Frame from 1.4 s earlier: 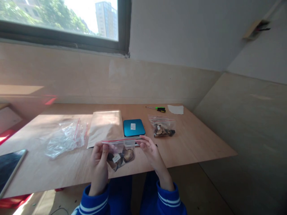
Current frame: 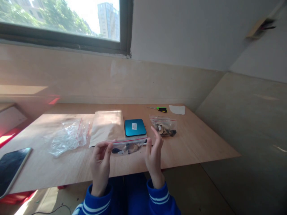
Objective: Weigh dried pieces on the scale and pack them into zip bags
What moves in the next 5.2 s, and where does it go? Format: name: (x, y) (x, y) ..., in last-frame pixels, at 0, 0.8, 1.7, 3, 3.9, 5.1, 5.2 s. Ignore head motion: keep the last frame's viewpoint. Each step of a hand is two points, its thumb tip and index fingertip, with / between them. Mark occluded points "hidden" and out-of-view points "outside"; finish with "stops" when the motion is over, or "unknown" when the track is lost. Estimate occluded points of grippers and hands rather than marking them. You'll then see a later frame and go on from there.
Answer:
filled clear zip bag with red seal: (128, 147) (122, 153) (122, 150) (134, 158) (170, 134) stops
small dark dried piece: hidden (155, 147) (155, 147) hidden (160, 142) (136, 127) (136, 127)
left hand: (112, 144)/(111, 145) (119, 147)/(117, 145) (117, 147)/(115, 141) (118, 146)/(122, 148) (101, 140)/(100, 133) (98, 126)/(98, 124) (101, 126)/(101, 124)
right hand: (147, 140)/(148, 129) (122, 144)/(122, 147) (129, 141)/(122, 146) (152, 144)/(149, 151) (159, 144)/(157, 141) (139, 129)/(135, 126) (134, 131)/(125, 130)

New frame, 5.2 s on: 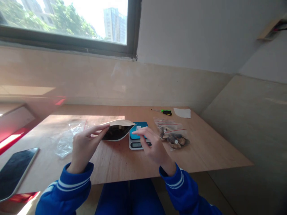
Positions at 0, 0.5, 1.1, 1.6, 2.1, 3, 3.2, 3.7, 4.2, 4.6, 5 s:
brown kraft paper pouch: (116, 128) (114, 131) (117, 132) (114, 130) (114, 130) (111, 131) (112, 132) (112, 133) (111, 133) (109, 134) (107, 133)
narrow brown dried slice: hidden hidden hidden hidden hidden hidden hidden hidden hidden (122, 139) (137, 135)
left hand: (107, 129)/(107, 127) (116, 142)/(119, 137) (106, 132)/(107, 128) (113, 132)/(114, 129) (110, 136)/(112, 132) (100, 132)/(99, 129) (102, 132)/(102, 129) (108, 143)/(111, 139) (107, 143)/(108, 139) (97, 135)/(97, 131) (93, 132)/(93, 129)

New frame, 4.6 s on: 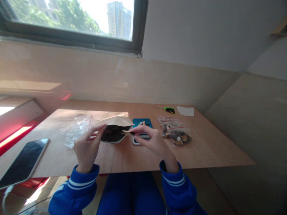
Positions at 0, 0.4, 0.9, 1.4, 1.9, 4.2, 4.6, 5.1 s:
narrow brown dried slice: (127, 132) (140, 130) (139, 132) stops
broad tan dried slice: hidden hidden hidden hidden (123, 136) (150, 131) stops
left hand: (103, 128)/(103, 124) (100, 125)/(99, 122) (107, 129)/(107, 126) (107, 136)/(108, 132) (105, 130)/(105, 126) (106, 138)/(108, 134) stops
right hand: (134, 136)/(130, 131) (144, 132)/(140, 130) (120, 138)/(111, 141) (105, 134)/(100, 131) (122, 144)/(120, 134) (106, 132)/(102, 127) (107, 132)/(104, 125) unknown

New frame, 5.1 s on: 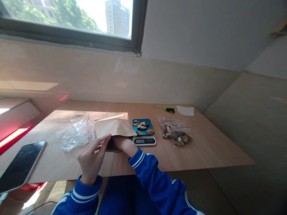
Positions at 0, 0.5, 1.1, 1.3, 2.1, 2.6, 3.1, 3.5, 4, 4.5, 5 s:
dark curled dried slice: hidden hidden (131, 130) (151, 117) (146, 120) (151, 121) stops
left hand: (108, 140)/(109, 136) (106, 137)/(106, 133) (104, 130)/(103, 127) (104, 131)/(104, 129) (106, 135)/(106, 132) (110, 139)/(112, 137) (84, 136)/(83, 133) (111, 140)/(111, 130) (109, 135)/(112, 130) (110, 137)/(110, 132) (106, 135)/(106, 129)

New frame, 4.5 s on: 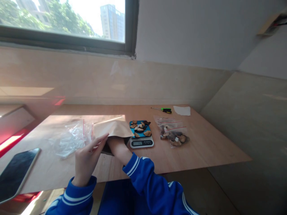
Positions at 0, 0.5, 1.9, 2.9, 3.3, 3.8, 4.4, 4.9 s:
clear zip bag with red seal: hidden hidden hidden hidden (78, 132) (118, 125) (128, 140) (123, 137)
left hand: (106, 141)/(106, 136) (102, 139)/(102, 133) (102, 140)/(101, 137) (93, 143)/(96, 138) (87, 134)/(85, 135) (116, 141)/(116, 141) (114, 148)/(109, 158) (114, 142)/(108, 137)
right hand: (104, 135)/(102, 130) (109, 152)/(105, 153) (134, 162)/(129, 166) (128, 169)/(121, 172) (130, 169)/(123, 171) (127, 142)/(124, 137) (136, 145)/(135, 151) (142, 136)/(140, 124)

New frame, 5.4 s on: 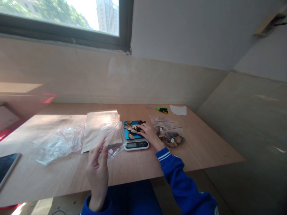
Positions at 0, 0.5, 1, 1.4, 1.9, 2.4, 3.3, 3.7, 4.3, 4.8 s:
clear zip bag with red seal: (112, 141) (113, 141) (118, 138) (119, 136) (117, 138) (120, 140) (117, 141) (118, 142) stops
bunch of pale dried slices with dark rind: (134, 130) (134, 130) (134, 130) (134, 130) (134, 130) (133, 129) (133, 130) (119, 133) (123, 138) (123, 138)
broad tan dried slice: (142, 134) (142, 134) (142, 134) (143, 134) (144, 133) (119, 144) (118, 145) (119, 144) hidden hidden
left hand: (106, 148)/(103, 139) (109, 146)/(106, 138) (113, 144)/(110, 136) (114, 143)/(112, 136) (108, 144)/(106, 138) (111, 144)/(109, 138) (107, 145)/(108, 139) (109, 144)/(109, 138) stops
right hand: (137, 132)/(134, 126) (138, 127)/(137, 128) (141, 119)/(140, 119) (119, 140)/(115, 132) (142, 135)/(140, 131) (131, 125)/(128, 123) (130, 131)/(128, 127) (121, 130)/(118, 123) (139, 127)/(135, 127) (138, 121)/(135, 117)

